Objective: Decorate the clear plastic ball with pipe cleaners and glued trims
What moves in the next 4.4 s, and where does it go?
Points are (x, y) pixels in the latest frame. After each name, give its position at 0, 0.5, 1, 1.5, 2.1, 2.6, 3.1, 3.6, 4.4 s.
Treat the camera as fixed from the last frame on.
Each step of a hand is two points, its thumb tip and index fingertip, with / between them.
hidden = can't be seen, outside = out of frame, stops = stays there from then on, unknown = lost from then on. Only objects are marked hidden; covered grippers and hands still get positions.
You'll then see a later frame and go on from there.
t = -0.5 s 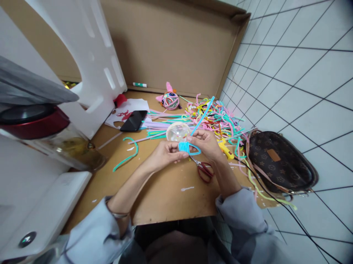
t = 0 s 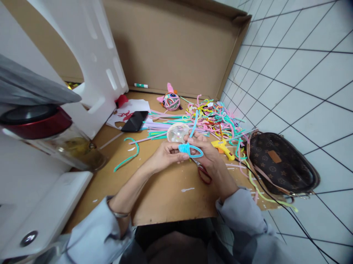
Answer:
light blue woven pipe cleaner piece: (188, 150) (180, 138) (176, 135) (179, 135) (181, 136) (181, 138) stops
left hand: (193, 158)/(189, 159) (187, 146)/(184, 147) (184, 139)/(181, 142) (183, 138)/(180, 141) (182, 140)/(181, 135) (182, 139)/(181, 138) (182, 138)/(179, 139) (183, 138)/(180, 140) (184, 141)/(180, 140)
right hand: (187, 140)/(189, 135) (184, 142)/(189, 140) (181, 141)/(184, 142) (184, 138)/(187, 140) (183, 139)/(189, 139) (182, 139)/(188, 141) stops

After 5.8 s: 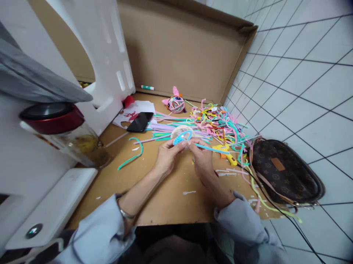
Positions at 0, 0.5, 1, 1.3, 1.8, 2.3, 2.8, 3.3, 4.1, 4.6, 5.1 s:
light blue woven pipe cleaner piece: (181, 138) (175, 135) (175, 135) (181, 142) (189, 155) (191, 157) (188, 148) (182, 139) (183, 140) (185, 143) (184, 143)
left hand: (189, 143)/(184, 145) (183, 137)/(180, 139) (185, 139)/(181, 142) (188, 150)/(185, 151) (194, 165)/(190, 165) (198, 165)/(192, 167) (196, 156)/(192, 156) (191, 144)/(186, 145) (189, 143)/(184, 141) (187, 142)/(183, 145) (188, 141)/(184, 144)
right hand: (188, 142)/(188, 144) (186, 142)/(189, 139) (188, 143)/(186, 141) (193, 141)/(191, 145) (189, 147)/(193, 150) (189, 148)/(192, 147) (192, 145)/(193, 146) (187, 144)/(189, 144) (186, 144)/(190, 146) (186, 144)/(190, 144) (188, 143)/(190, 143)

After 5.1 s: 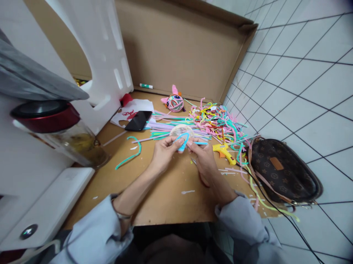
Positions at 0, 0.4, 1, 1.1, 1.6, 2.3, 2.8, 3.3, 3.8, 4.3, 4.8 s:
light blue woven pipe cleaner piece: (183, 142) (179, 139) (183, 151) (185, 154) (189, 155) (190, 156) (191, 155) (191, 153) (186, 147) stops
left hand: (187, 140)/(183, 144) (184, 137)/(179, 142) (192, 149)/(182, 156) (193, 152)/(183, 159) (193, 155)/(186, 158) (195, 155)/(189, 139) (195, 154)/(186, 138) (195, 152)/(182, 138) (189, 146)/(175, 136) (189, 145)/(176, 137) (189, 142)/(182, 140)
right hand: (187, 143)/(189, 143) (189, 141)/(188, 138) (187, 146)/(186, 147) (186, 148)/(187, 150) (187, 148)/(190, 148) (186, 148)/(191, 148) (193, 143)/(186, 145) (189, 146)/(186, 147) (187, 149)/(184, 143) (184, 150)/(184, 143) (185, 148)/(186, 144)

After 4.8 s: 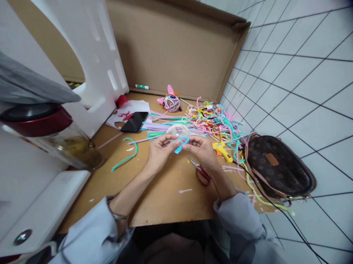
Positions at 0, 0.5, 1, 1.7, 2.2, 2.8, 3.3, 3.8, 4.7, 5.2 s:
left hand: (184, 141)/(178, 139) (182, 142)/(177, 140) (181, 139)/(180, 139) (181, 139)/(179, 141) (181, 139)/(178, 144) (183, 140)/(179, 148) stops

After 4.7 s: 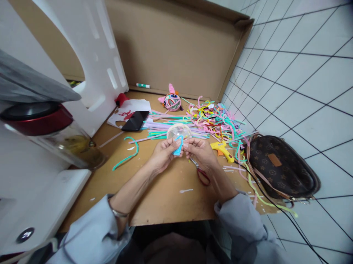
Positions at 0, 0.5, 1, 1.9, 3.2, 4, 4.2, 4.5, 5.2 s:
light blue woven pipe cleaner piece: (179, 146) (179, 146) (178, 145) (178, 145) (183, 145) (185, 143) (184, 142) (182, 145) (182, 145)
left hand: (185, 141)/(182, 149) (185, 141)/(182, 148) (185, 141)/(182, 148) (184, 141)/(180, 149) (182, 141)/(180, 145) (183, 143)/(181, 137) (183, 143)/(180, 138) (182, 140)/(181, 145) (184, 142)/(181, 146)
right hand: (181, 145)/(183, 147) (181, 144)/(182, 146) (181, 145)/(182, 147) (179, 145)/(183, 145) (187, 144)/(187, 146) (189, 140)/(189, 143) (188, 140)/(188, 143) (185, 143)/(186, 144) (183, 140)/(184, 145)

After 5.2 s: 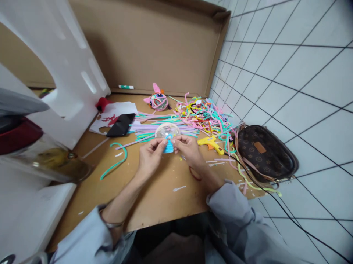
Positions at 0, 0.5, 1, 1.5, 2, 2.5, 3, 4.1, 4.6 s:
left hand: (170, 141)/(169, 145) (171, 142)/(170, 146) (164, 137)/(169, 145) (168, 138)/(168, 145) (159, 134)/(170, 141) (173, 140)/(174, 145) (171, 140)/(172, 145) (170, 140)/(169, 148) (168, 138)/(168, 146)
right hand: (169, 139)/(172, 144) (171, 141)/(172, 145) (173, 139)/(173, 143) (170, 141)/(172, 145) (173, 136)/(173, 141) (171, 139)/(176, 146) (171, 140)/(171, 145) (175, 141)/(174, 148) (216, 115)/(218, 113)

